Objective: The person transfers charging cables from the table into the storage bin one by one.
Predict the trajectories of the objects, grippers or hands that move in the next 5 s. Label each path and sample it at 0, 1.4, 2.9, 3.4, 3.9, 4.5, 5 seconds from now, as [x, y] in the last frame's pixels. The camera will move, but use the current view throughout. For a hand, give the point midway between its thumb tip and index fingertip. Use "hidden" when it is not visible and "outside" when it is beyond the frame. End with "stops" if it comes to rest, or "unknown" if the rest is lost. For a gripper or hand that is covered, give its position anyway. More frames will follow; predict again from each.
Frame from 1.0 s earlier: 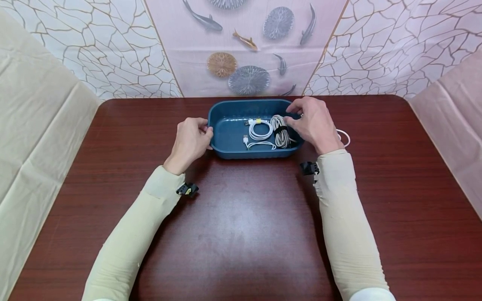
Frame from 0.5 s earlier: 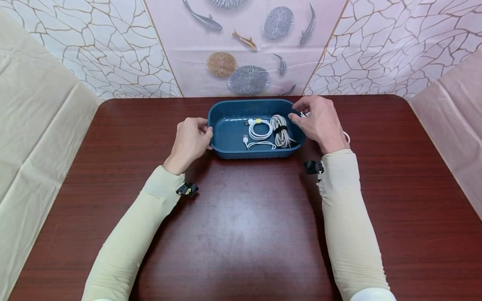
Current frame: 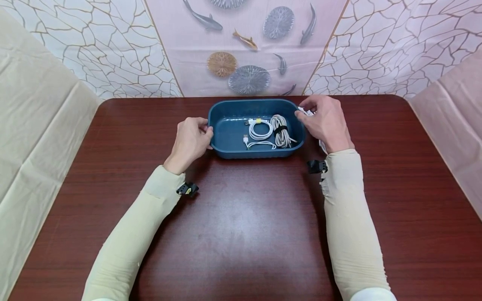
right hand: [302, 109] [315, 109] [321, 115] [322, 119] [322, 121] [321, 124] [322, 127]

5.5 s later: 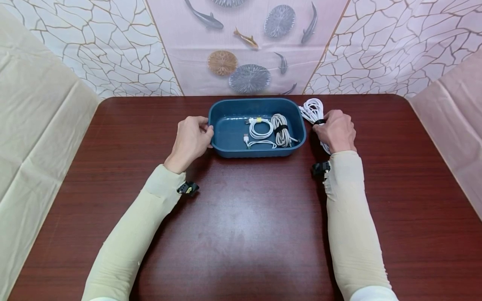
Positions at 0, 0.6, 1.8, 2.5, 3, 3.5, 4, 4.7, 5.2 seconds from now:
large white cable bundle with black strap: [319, 122] [320, 121] [323, 118] [327, 114] [328, 112] [330, 109] [331, 107] [332, 105] [334, 103]
right hand: [323, 126] [324, 125] [327, 120] [330, 115] [331, 112] [334, 111] [335, 108] [335, 105] [337, 103]

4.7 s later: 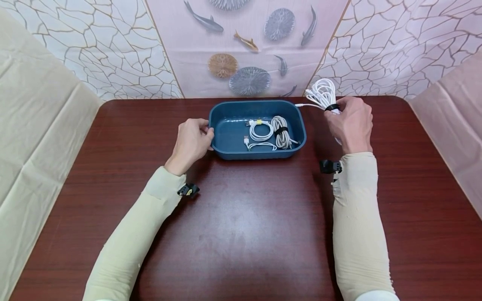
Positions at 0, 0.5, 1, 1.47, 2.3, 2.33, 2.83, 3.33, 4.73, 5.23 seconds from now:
large white cable bundle with black strap: [331, 107] [334, 105] [336, 104] [336, 102] [335, 101] [335, 101] [332, 101] [329, 101] [323, 101] [319, 100]
right hand: [335, 107] [337, 105] [339, 103] [338, 102] [337, 100] [337, 100] [335, 99] [332, 100] [325, 99] [322, 100]

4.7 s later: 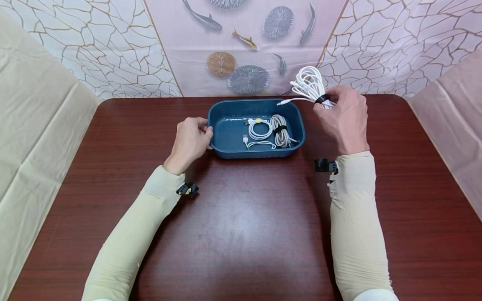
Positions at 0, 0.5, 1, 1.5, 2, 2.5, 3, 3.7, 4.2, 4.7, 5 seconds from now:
large white cable bundle with black strap: [322, 100] [318, 99] [315, 99] [313, 99] [310, 99] [308, 100] [304, 101] [300, 102] [295, 103] [291, 104] [289, 105]
right hand: [324, 98] [321, 98] [318, 99] [314, 99] [312, 99] [309, 100] [307, 101] [303, 103] [298, 105] [295, 106] [293, 106]

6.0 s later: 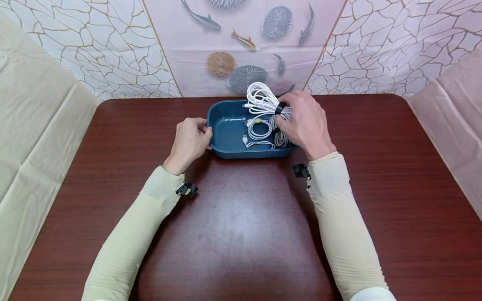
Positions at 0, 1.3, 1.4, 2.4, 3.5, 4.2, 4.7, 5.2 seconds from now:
large white cable bundle with black strap: [279, 109] [271, 113] [270, 114] [263, 118] [258, 123] [253, 124] [250, 127] [249, 127]
right hand: [284, 109] [275, 113] [274, 114] [267, 119] [261, 124] [257, 126] [254, 126] [253, 127]

